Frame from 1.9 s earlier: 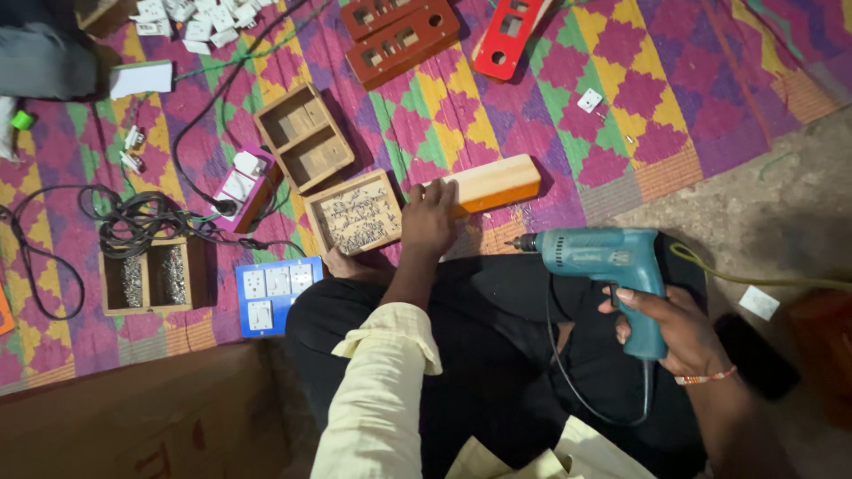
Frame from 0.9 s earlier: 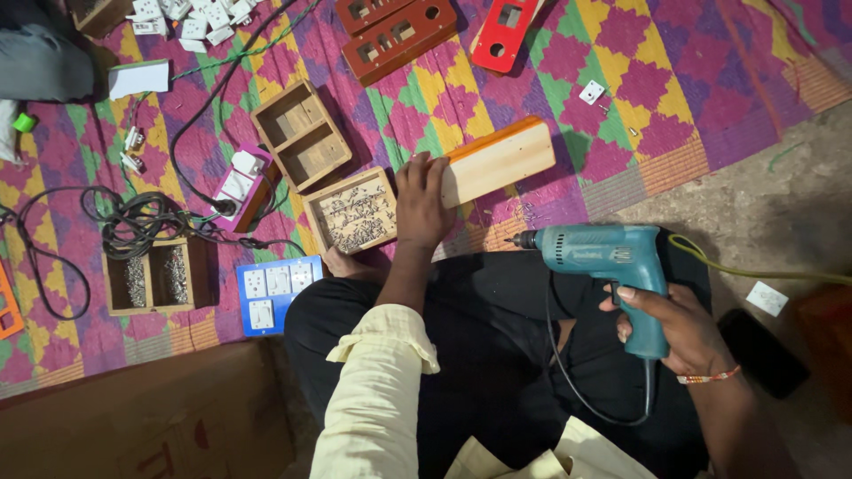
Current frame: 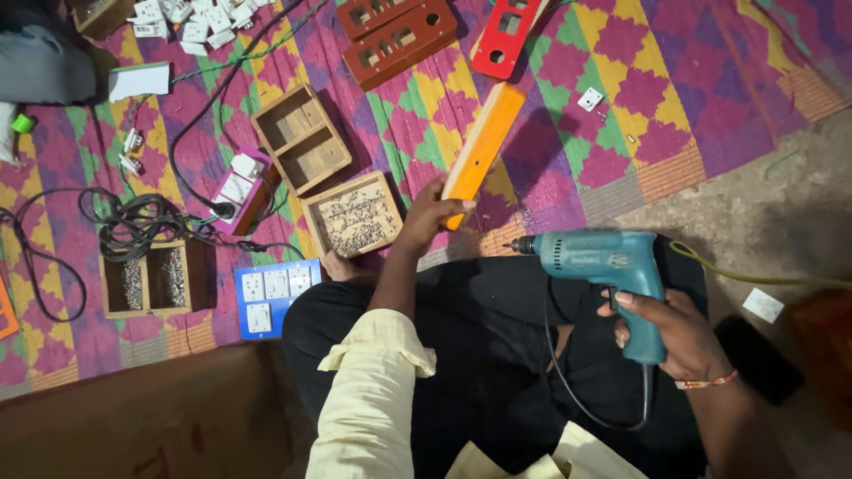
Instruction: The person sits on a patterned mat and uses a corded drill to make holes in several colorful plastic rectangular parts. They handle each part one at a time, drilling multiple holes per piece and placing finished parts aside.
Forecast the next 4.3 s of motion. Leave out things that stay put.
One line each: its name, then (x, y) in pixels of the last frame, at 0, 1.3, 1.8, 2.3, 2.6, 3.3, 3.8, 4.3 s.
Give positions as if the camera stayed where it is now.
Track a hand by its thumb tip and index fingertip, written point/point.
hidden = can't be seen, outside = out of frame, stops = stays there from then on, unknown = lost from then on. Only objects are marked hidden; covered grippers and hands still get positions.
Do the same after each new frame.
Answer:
teal corded drill: (607, 261) (604, 260) (604, 257) (603, 257) (603, 254) (631, 276) (643, 269) (626, 253)
wooden box with lime green faceplate: (481, 154) (516, 152) (466, 113) (392, 42) (388, 25) (395, 22) stops
left hand: (468, 206)/(467, 178) (480, 226)/(468, 156) (461, 167)/(426, 135) (337, 69)/(390, 55) (349, 20)/(380, 32) (727, 194)/(711, 170) outside outside
right hand: (624, 298)/(608, 295) (624, 296)/(609, 291) (626, 295)/(610, 293) (624, 288)/(606, 291) (622, 283)/(607, 289) (618, 299)/(612, 309) (659, 307)/(646, 309) (649, 302)/(632, 303)

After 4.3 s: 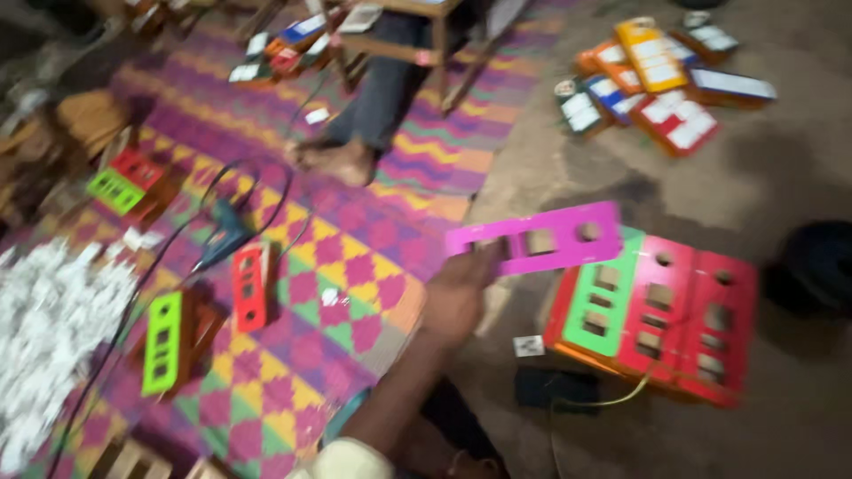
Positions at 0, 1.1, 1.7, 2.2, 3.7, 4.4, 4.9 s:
teal corded drill: (346, 416) (272, 398) (273, 407) (273, 404) (305, 398) (299, 394) (293, 397)
wooden box with purple faceplate: (535, 243) (235, 444) (233, 448) (234, 449) (238, 445) (244, 442) (245, 440)
left hand: (478, 278)/(492, 245) (258, 460)/(253, 437) (255, 451)/(262, 444) (259, 455)/(266, 443) (287, 434)/(288, 412) (292, 435)/(292, 409) (294, 433)/(293, 407)
right hand: (379, 441)/(385, 443) (287, 424)/(306, 405) (280, 421)/(309, 421) (282, 417)/(310, 416) (314, 418)/(331, 413) (307, 412)/(326, 410) (301, 417)/(322, 415)

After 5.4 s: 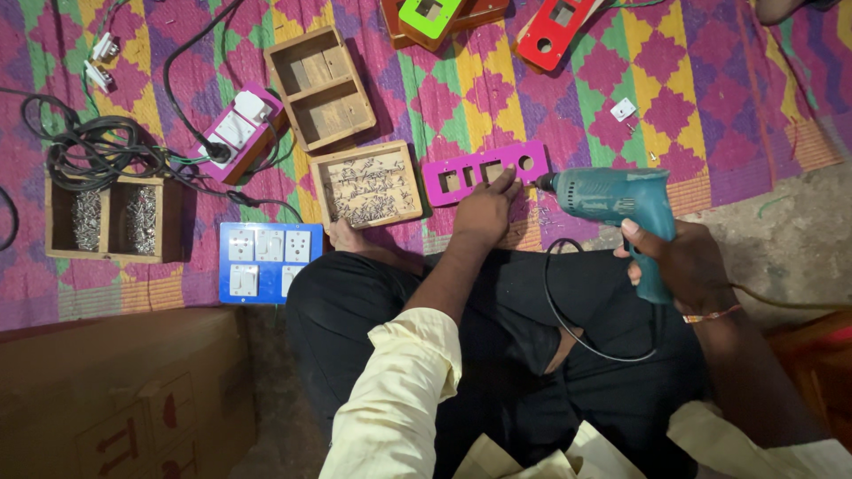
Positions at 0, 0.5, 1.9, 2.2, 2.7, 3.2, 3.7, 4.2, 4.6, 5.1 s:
teal corded drill: (622, 198) (611, 190) (598, 182) (599, 183) (641, 219) (686, 247) (678, 248) (677, 246) (627, 187) (606, 160)
left hand: (503, 205)/(518, 181) (504, 205)/(518, 181) (508, 201)/(517, 180) (508, 200)/(515, 179) (515, 198)/(521, 182) (529, 183)/(533, 173) (529, 181)/(528, 167) (529, 176)/(521, 160) (514, 205)/(511, 151) (511, 206)/(510, 152)
right hand: (628, 226)/(625, 237) (617, 221)/(625, 242) (605, 214)/(630, 236) (608, 211)/(623, 231) (652, 254)/(653, 263) (716, 275)/(684, 275) (710, 275)/(677, 276) (703, 275)/(674, 271) (632, 225)/(631, 234) (612, 193)/(617, 204)

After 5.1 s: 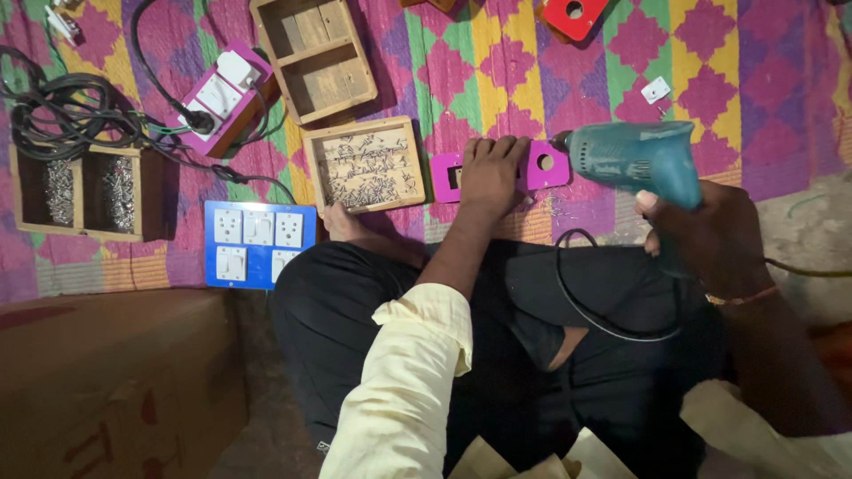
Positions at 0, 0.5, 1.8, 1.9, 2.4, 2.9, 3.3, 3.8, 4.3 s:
teal corded drill: (639, 158) (635, 156) (632, 154) (634, 154) (634, 151) (623, 125) (632, 128) (719, 217) (732, 259)
left hand: (522, 195)/(526, 136) (524, 195)/(525, 137) (522, 190)/(525, 138) (523, 190)/(525, 137) (525, 192)/(525, 138) (524, 192)/(523, 139) (519, 186)/(524, 137) (545, 173)/(542, 138) (552, 138)/(551, 128)
right hand: (642, 199)/(645, 209) (637, 196)/(646, 211) (637, 194)/(642, 205) (638, 195)/(644, 206) (640, 188)/(652, 200) (622, 157)/(648, 173) (640, 167)/(650, 175) (727, 253)/(715, 260) (753, 296)/(727, 293)

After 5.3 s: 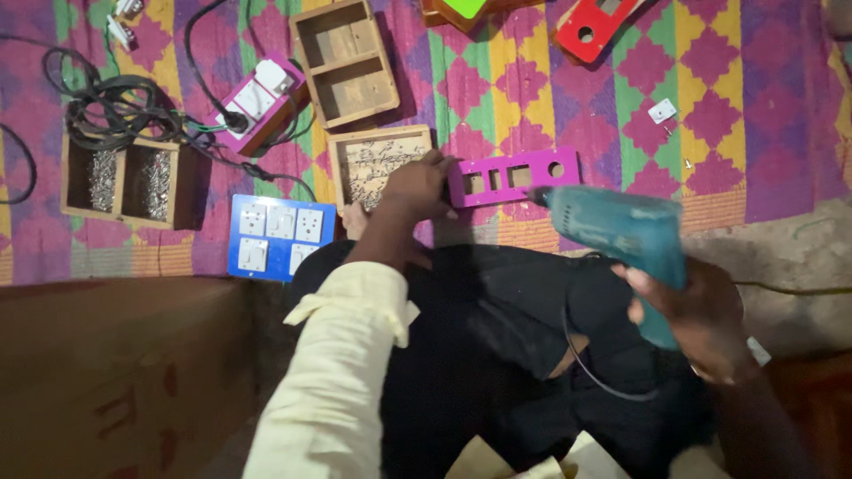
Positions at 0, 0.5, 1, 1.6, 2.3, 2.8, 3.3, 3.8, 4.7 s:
teal corded drill: (623, 229) (551, 213) (544, 213) (518, 219) (556, 243) (626, 249) (638, 249) (592, 210) (525, 171)
left hand: (448, 222)/(452, 158) (450, 206)/(456, 163) (454, 198)/(456, 164) (454, 201)/(453, 169) (453, 191)/(455, 166) (491, 205)/(487, 200) (507, 226)/(496, 216) (459, 184)/(456, 150) (456, 181)/(453, 167)
right hand: (631, 269)/(624, 267) (560, 252)/(571, 259) (554, 250)/(569, 264) (517, 263)/(538, 261) (563, 290)/(575, 300) (628, 289)/(628, 279) (638, 289)/(634, 282) (593, 249)/(592, 251) (530, 211)/(542, 222)

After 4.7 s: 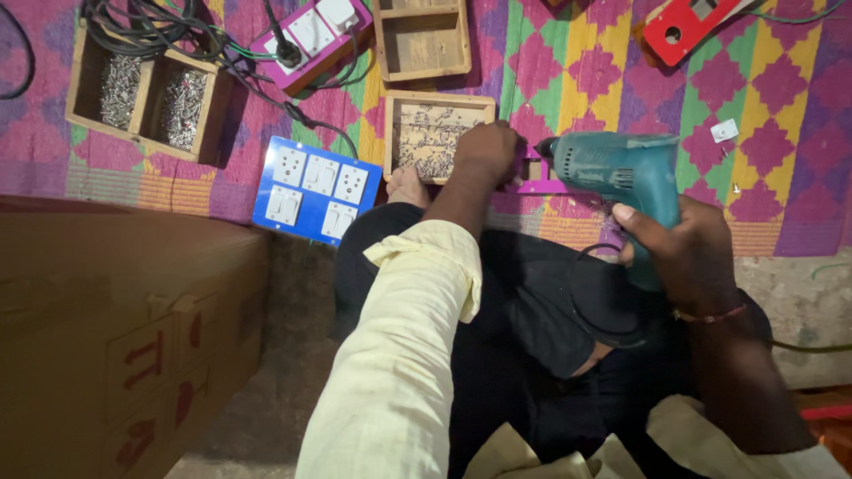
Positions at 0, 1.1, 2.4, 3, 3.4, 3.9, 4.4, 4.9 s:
teal corded drill: (623, 168) (600, 147) (614, 152) stops
right hand: (623, 211)/(627, 224) (592, 189)/(616, 204) (613, 195)/(619, 192) (613, 194)/(623, 193) (612, 194)/(621, 191) (611, 197)/(617, 191) (611, 194)/(620, 191) (617, 185)/(623, 196)

